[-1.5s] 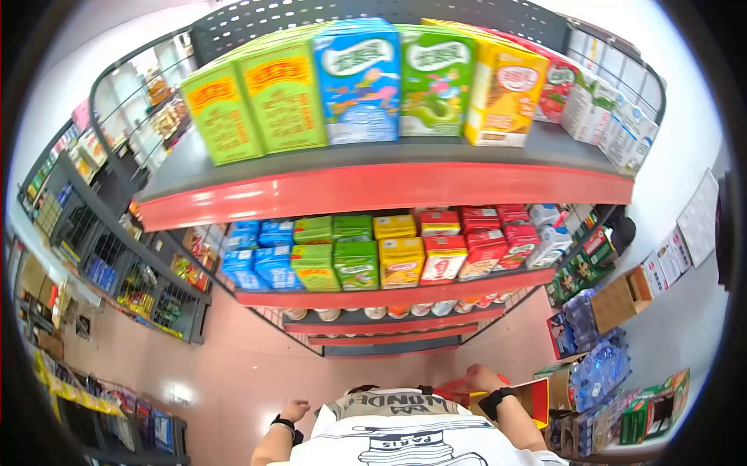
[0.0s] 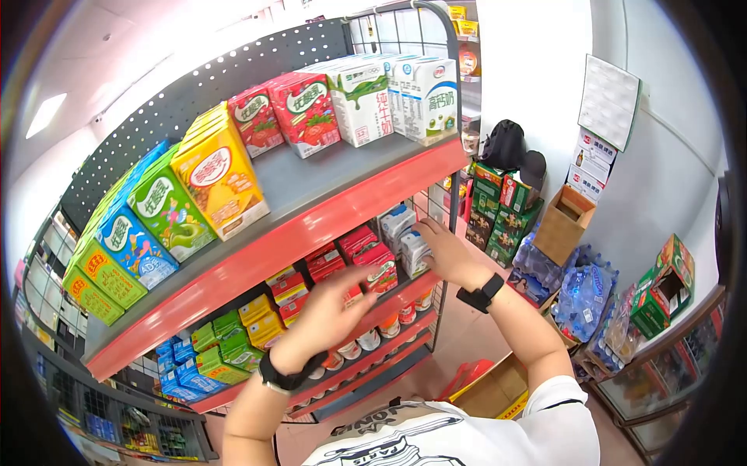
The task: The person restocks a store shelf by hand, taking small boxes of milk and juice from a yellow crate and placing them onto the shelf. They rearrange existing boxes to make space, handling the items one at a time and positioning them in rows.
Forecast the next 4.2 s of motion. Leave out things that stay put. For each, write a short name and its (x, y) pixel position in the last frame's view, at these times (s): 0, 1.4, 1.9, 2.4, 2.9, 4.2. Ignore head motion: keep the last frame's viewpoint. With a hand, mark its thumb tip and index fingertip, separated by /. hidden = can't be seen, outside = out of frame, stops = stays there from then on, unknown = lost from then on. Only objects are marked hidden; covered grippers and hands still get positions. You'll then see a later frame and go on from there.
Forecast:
white and blue milk carton: (414, 253) (496, 424) (500, 433) (510, 444) (529, 389) (523, 378)
white and blue milk carton: (397, 224) (465, 336) (503, 368) (518, 372) (520, 364) (515, 361)
left hand: (376, 298)/(376, 270) (454, 338)/(463, 310) (492, 369)/(499, 353) (510, 372)/(519, 360) (511, 363)/(519, 356) (515, 371)/(527, 356)
right hand: (428, 257)/(416, 226) (491, 430)/(513, 430) (500, 437)/(517, 433) (509, 447)/(522, 444) (534, 395)/(539, 389) (519, 376)/(521, 377)

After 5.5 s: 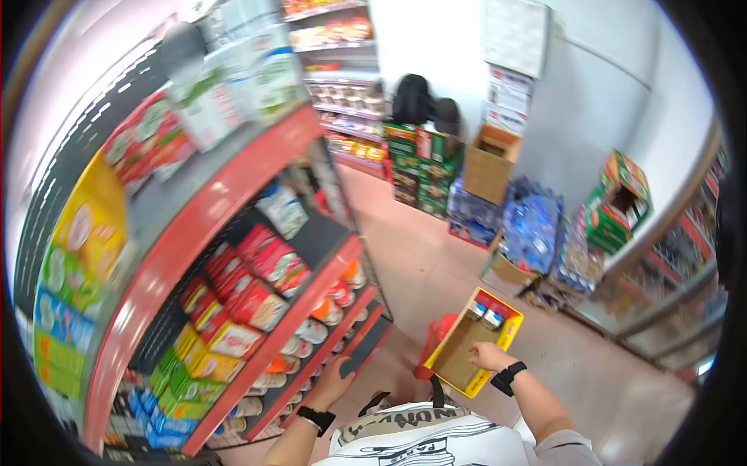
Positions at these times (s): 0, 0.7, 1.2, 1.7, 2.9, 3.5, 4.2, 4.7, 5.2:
white and blue milk carton: (282, 210) (289, 212) (302, 211) (417, 287) (479, 335) (476, 332) (481, 337) stops
pink strawberry drink carton: (284, 269) (284, 269) (284, 269) (285, 263) (460, 317) (472, 328) (469, 324) stops
left hand: (352, 374)/(344, 359) (287, 417)/(284, 401) (282, 419)/(280, 405) (284, 286)/(261, 253) (468, 315)/(472, 298) (477, 324)/(481, 315) (468, 321)/(475, 315) (471, 331)/(481, 318) (361, 378)/(362, 366)
right hand: (470, 361)/(471, 352) (289, 204)/(272, 185) (309, 214)/(297, 201) (428, 303)/(432, 284) (488, 334)/(488, 332) (486, 330)/(488, 329) (484, 363)/(489, 354) (488, 370)/(496, 368) (478, 383)/(478, 387)

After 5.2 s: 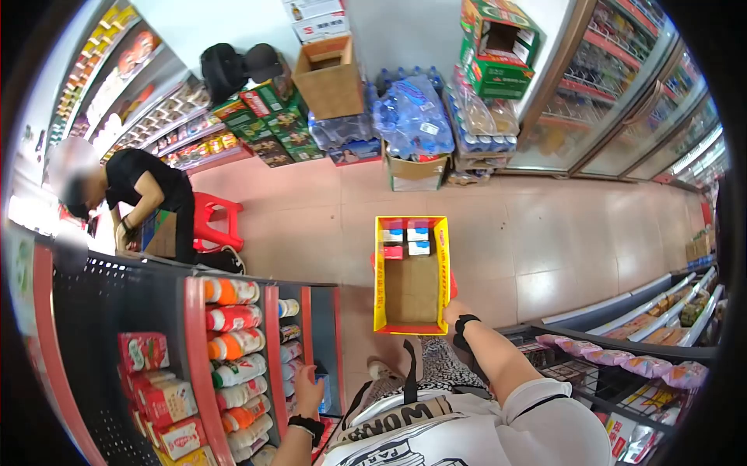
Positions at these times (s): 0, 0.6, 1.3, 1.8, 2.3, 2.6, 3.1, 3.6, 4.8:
pink strawberry drink carton: (144, 351) (144, 351) (144, 351) (139, 351) (235, 340) (411, 317) (433, 320) (411, 298) (429, 293)
red and cream drink carton: (167, 402) (167, 402) (167, 402) (164, 399) (161, 412) (286, 372) (399, 314) (394, 289) (400, 287)
left hand: (321, 380)/(314, 368) (300, 430)/(292, 420) outside/(171, 455) (170, 416)/(144, 406) (172, 429)/(147, 419) (285, 397)/(264, 374) (399, 325)/(387, 312) (394, 299)/(398, 292) (397, 309)/(405, 286)
right hand: (444, 310)/(446, 311) (446, 319)/(447, 317) (215, 330)/(184, 303) (143, 354)/(117, 350) (255, 365)/(236, 351) (412, 341)/(426, 320) (435, 330)/(442, 321) (428, 301)/(428, 301) (414, 301)/(419, 294)

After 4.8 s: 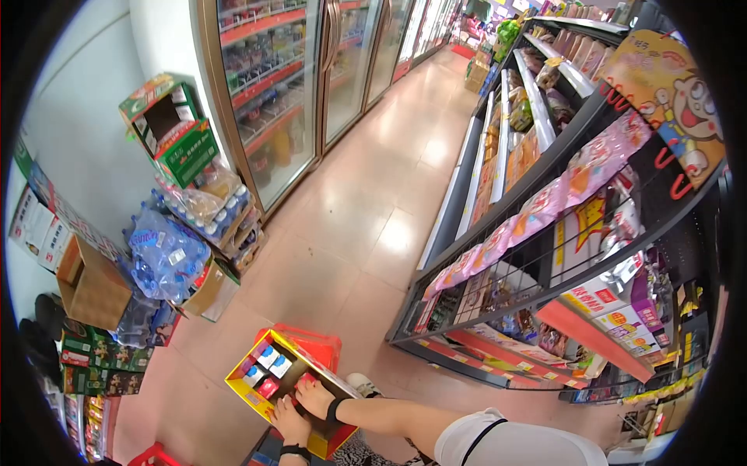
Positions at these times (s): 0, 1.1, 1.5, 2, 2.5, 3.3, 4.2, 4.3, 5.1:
red and cream drink carton: hidden hidden hidden hidden hidden outside (327, 392) (320, 399) hidden
red and cream drink carton: hidden hidden hidden hidden hidden outside (283, 441) (287, 433) (301, 413)
right hand: (304, 400)/(301, 391) outside unknown

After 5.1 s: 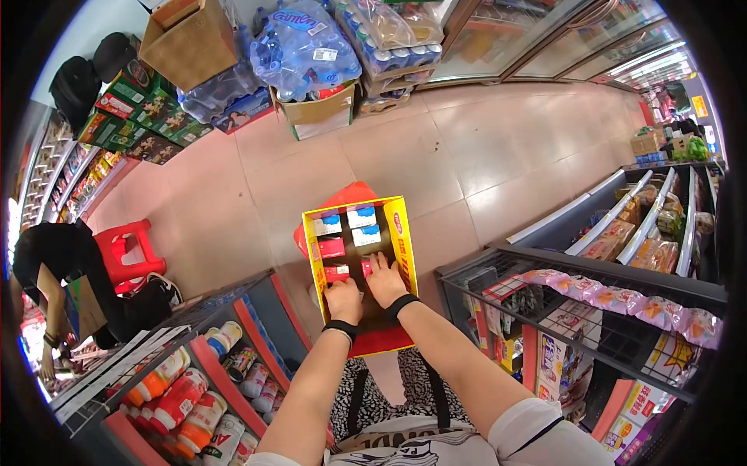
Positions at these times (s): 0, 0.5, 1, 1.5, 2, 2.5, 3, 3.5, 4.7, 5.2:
red, yellow and white milk carton: outside outside outside outside outside outside outside outside (406, 310) (381, 306)
red, yellow and white milk carton: hidden hidden hidden hidden hidden hidden hidden hidden outside (354, 343)
left hand: (357, 304)/(346, 288) (360, 302)/(346, 285) (352, 302)/(347, 288) (324, 328)/(316, 312) (287, 423)/(267, 415) outside unknown
right hand: (373, 280)/(374, 275) (369, 271)/(369, 266) (370, 286)/(368, 271) (449, 305)/(444, 284) (433, 300)/(426, 274) (340, 361)/(314, 349) unknown

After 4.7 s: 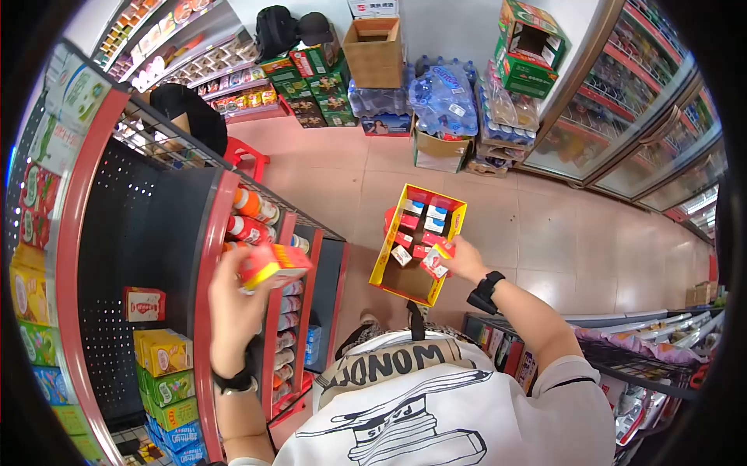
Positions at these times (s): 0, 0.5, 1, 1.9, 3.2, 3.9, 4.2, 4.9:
red, yellow and white milk carton: (438, 259) (420, 269) (417, 267) (418, 267) hidden hidden hidden hidden
red, yellow and white milk carton: (272, 267) (399, 252) (397, 256) (392, 269) hidden hidden hidden (387, 269)
red, yellow and white milk carton: (145, 304) (145, 304) (145, 304) (145, 304) (145, 304) (146, 311) (154, 275) (414, 265)
yellow drink carton: (169, 353) (169, 353) (169, 353) (169, 353) (169, 353) (168, 357) (166, 356) (337, 257)
left hand: (271, 279)/(253, 253) (399, 261)/(400, 240) (402, 260)/(407, 254) (396, 270)/(395, 268) (151, 377)/(130, 373) (170, 372)/(145, 364) (167, 372)/(142, 361) (332, 266)/(324, 243)
right hand: (439, 261)/(451, 247) (421, 277)/(428, 263) (422, 264)/(422, 260) (423, 269)/(425, 265) (276, 264)/(259, 249) (142, 310)/(128, 306) (163, 289)/(145, 267) (411, 278)/(417, 261)

